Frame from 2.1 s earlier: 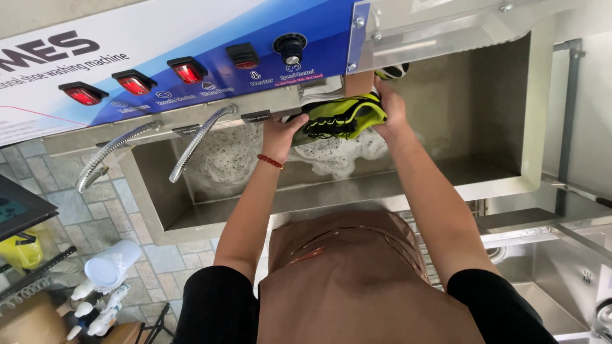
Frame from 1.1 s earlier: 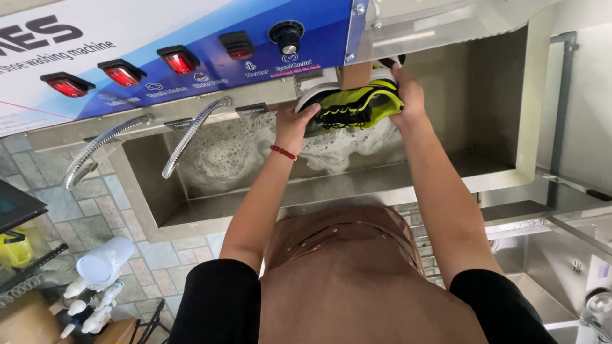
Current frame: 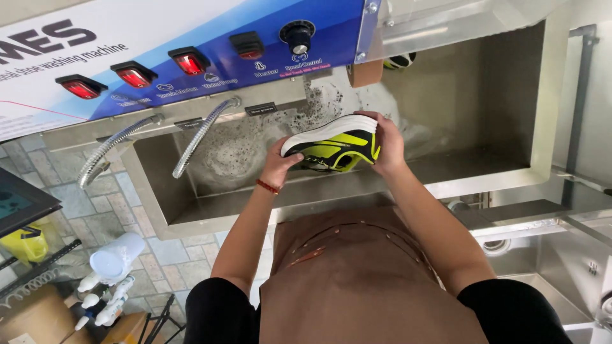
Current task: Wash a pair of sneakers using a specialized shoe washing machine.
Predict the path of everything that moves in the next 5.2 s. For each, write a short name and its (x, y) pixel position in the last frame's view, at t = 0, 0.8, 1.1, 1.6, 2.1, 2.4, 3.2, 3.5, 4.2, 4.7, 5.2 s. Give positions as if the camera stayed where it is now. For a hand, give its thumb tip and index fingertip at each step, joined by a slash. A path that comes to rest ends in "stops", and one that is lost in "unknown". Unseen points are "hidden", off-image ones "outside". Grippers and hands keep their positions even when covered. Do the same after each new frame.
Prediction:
neon yellow and black sneaker: (333, 143) (359, 128) (362, 132) (362, 131) (360, 128) (362, 122) (357, 123) (364, 130) (379, 128) (385, 120) (384, 123)
left hand: (301, 155)/(298, 139) (354, 104)/(353, 89) (353, 99)/(352, 87) (356, 98)/(354, 87) (356, 106)/(352, 87) (363, 119)/(355, 93) (343, 99)/(353, 87) (341, 86)/(352, 76) (352, 91)/(356, 81) (363, 100)/(355, 80) (365, 96)/(360, 80)
right hand: (379, 116)/(355, 114) (378, 89)/(368, 87) (380, 86)/(368, 88) (378, 88)/(366, 85) (380, 88)/(366, 86) (381, 98)/(368, 92) (375, 104)/(363, 87) (375, 90)/(369, 86) (379, 83)/(372, 84) stops

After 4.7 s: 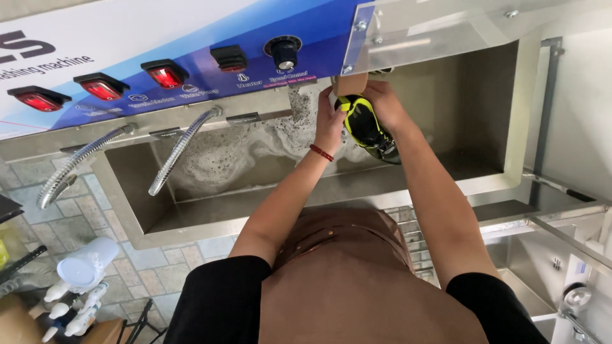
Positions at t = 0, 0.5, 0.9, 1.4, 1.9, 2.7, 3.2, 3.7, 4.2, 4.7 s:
neon yellow and black sneaker: (367, 129) (366, 132) (359, 138) (357, 158) (348, 131) (346, 134) (346, 138) (335, 134) (355, 139) (354, 131)
left hand: (345, 110)/(337, 89) (347, 105)/(341, 88) (351, 135)/(344, 102) (359, 165)/(359, 129) (354, 114)/(347, 96) (346, 102)/(342, 85) (349, 104)/(340, 84) (331, 106)/(324, 86) (359, 105)/(348, 86) (362, 118)/(349, 96)
right hand: (360, 92)/(351, 95) (364, 91)/(354, 91) (369, 106)/(358, 109) (381, 137)/(364, 126) (372, 98)/(355, 99) (364, 93)/(348, 91) (364, 93)/(350, 89) (349, 97)/(334, 101) (372, 91)/(359, 100) (376, 100)/(360, 104)

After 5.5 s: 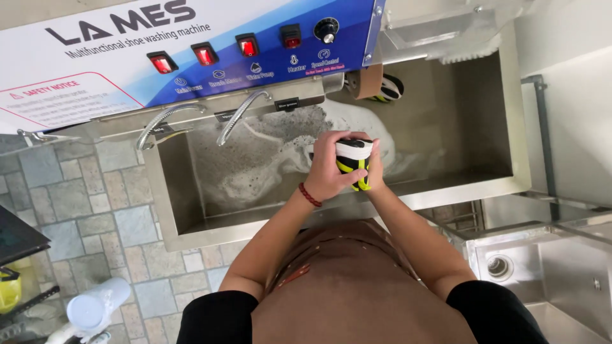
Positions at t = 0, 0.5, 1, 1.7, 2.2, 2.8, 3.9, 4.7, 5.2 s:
neon yellow and black sneaker: (354, 162) (353, 182) (375, 131) (374, 113) (373, 118) (389, 130) (389, 135) (395, 112) (399, 112)
left hand: (366, 173)/(348, 134) (371, 192)/(355, 149) (371, 137)/(363, 110) (369, 109)/(369, 97) (368, 109)/(371, 97) (380, 138)/(384, 120) (361, 127)/(350, 99) (357, 103)/(351, 103) (365, 103)/(358, 103)
right hand: (380, 140)/(352, 137) (384, 165)/(347, 155) (396, 113)/(367, 111) (385, 96)/(366, 94) (383, 103)/(365, 97) (414, 105)/(388, 104) (411, 157)/(418, 141) (424, 110)/(427, 104) (427, 108)/(430, 102)

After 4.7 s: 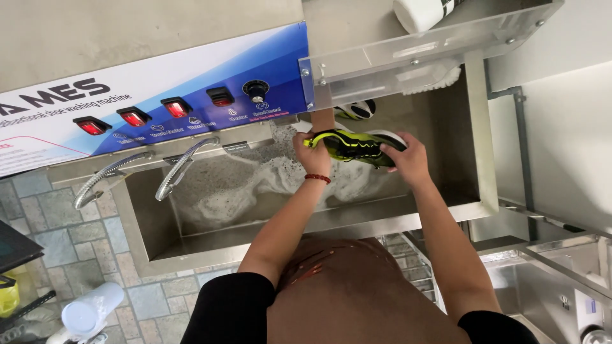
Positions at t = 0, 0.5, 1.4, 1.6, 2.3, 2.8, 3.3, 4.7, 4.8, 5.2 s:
neon yellow and black sneaker: (356, 147) (359, 149) (358, 150) (356, 152) (359, 167) (360, 177) (356, 157) (351, 154) (348, 152) (339, 156)
left hand: (319, 137)/(313, 138) (326, 139)/(318, 139) (326, 137)/(318, 137) (325, 136)/(319, 136) (335, 162)/(325, 161) (341, 190)/(331, 191) (325, 144)/(319, 138) (315, 137)/(311, 134) (313, 137)/(310, 134) (304, 143)/(299, 141)
right hand: (383, 147)/(389, 140) (386, 145)/(392, 137) (384, 155)/(388, 148) (383, 157)/(387, 150) (387, 183)/(393, 168) (387, 189)/(392, 168) (381, 169)/(383, 159) (377, 157)/(379, 153) (376, 158)/(378, 152) (369, 162)/(372, 155)

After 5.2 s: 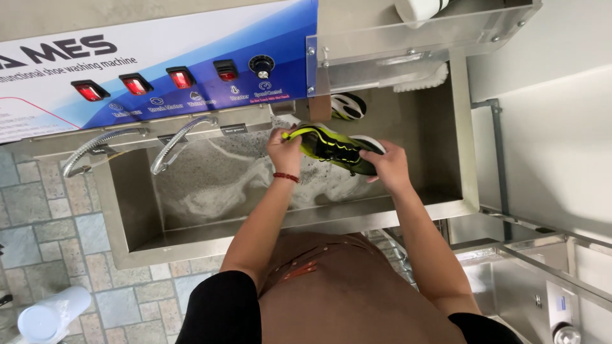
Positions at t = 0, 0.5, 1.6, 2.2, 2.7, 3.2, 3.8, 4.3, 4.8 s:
neon yellow and black sneaker: (335, 148) (336, 161) (345, 163) (320, 177) (324, 158) (329, 146) (307, 154) (296, 149) (290, 152)
left hand: (300, 136)/(295, 134) (309, 169)/(300, 172) (319, 166)/(304, 141) (303, 194)/(309, 171) (315, 169)/(310, 147) (321, 152)/(316, 134) (277, 152)/(285, 141) (260, 144)/(267, 138) (253, 151)/(263, 143)
right hand: (365, 153)/(367, 148) (362, 178)/(366, 155) (373, 171)/(385, 153) (349, 139)/(342, 130) (334, 112)/(324, 119) (340, 107)/(329, 112) (345, 119)/(338, 120) (339, 119)/(323, 115) (334, 122)/(319, 118)

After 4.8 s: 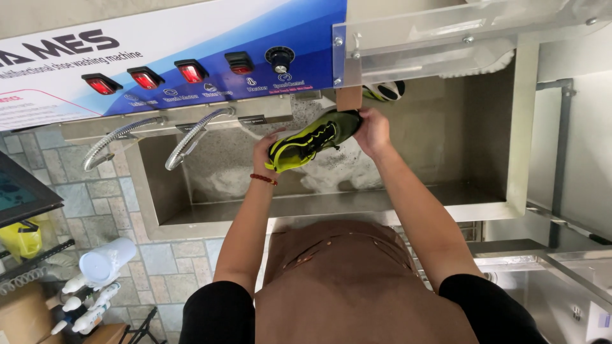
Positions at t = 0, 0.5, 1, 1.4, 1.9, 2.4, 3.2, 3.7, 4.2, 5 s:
neon yellow and black sneaker: (314, 140) (314, 145) (321, 148) (340, 137) (356, 124) (374, 121) (378, 119) (385, 120) (369, 144) (300, 210)
left hand: (274, 137)/(285, 128) (274, 143)/(286, 135) (285, 156)/(297, 145) (297, 141)/(308, 130) (310, 114)/(320, 109) (324, 107)/(336, 107) (326, 95)/(337, 95) (333, 96)/(343, 93) (314, 117)/(326, 125) (252, 176)/(259, 180)
right hand: (365, 111)/(348, 105) (360, 110)/(349, 105) (363, 109)/(352, 103) (390, 106)/(378, 98) (412, 102)/(400, 91) (433, 109)/(422, 98) (430, 117)/(425, 107) (434, 121)/(428, 111) (429, 142)/(422, 132) (336, 219)/(333, 184)

